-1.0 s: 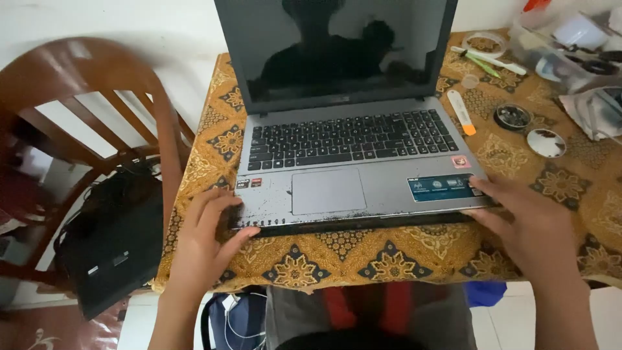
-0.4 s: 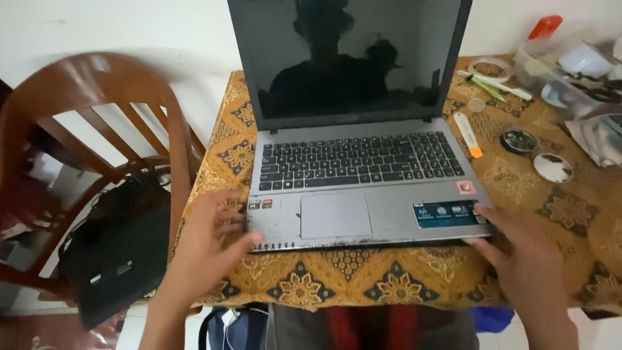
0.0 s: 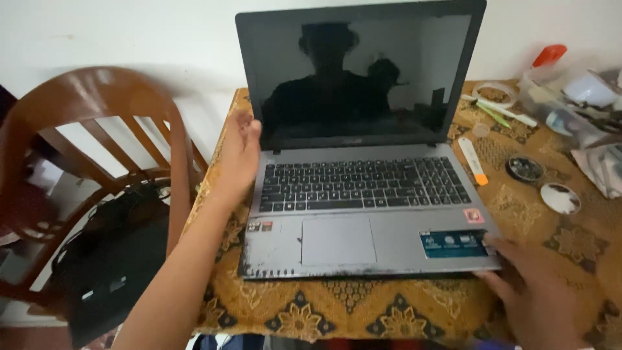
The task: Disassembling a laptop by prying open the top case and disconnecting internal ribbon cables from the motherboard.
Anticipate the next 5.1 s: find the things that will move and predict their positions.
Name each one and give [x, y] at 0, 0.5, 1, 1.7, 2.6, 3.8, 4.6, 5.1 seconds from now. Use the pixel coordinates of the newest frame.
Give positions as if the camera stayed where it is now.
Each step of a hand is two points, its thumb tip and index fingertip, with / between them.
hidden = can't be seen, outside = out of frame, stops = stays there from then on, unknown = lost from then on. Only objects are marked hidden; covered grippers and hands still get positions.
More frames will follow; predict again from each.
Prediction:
silver laptop top case with keyboard: [363, 212] [368, 210] [368, 198] [371, 188] [373, 186] [379, 191] [382, 196] [382, 197]
left hand: [255, 121]/[249, 110] [255, 102]/[256, 104] [257, 108]/[265, 113] [232, 137]/[242, 131] [249, 230]/[238, 219] [341, 277]/[323, 249] [379, 261]/[334, 252] [372, 263]/[338, 249]
right hand: [483, 277]/[490, 243] [485, 269]/[497, 227] [494, 245]/[512, 216] [501, 222]/[523, 199] [504, 217]/[523, 201] [510, 226]/[532, 211] [503, 256]/[515, 250] unknown

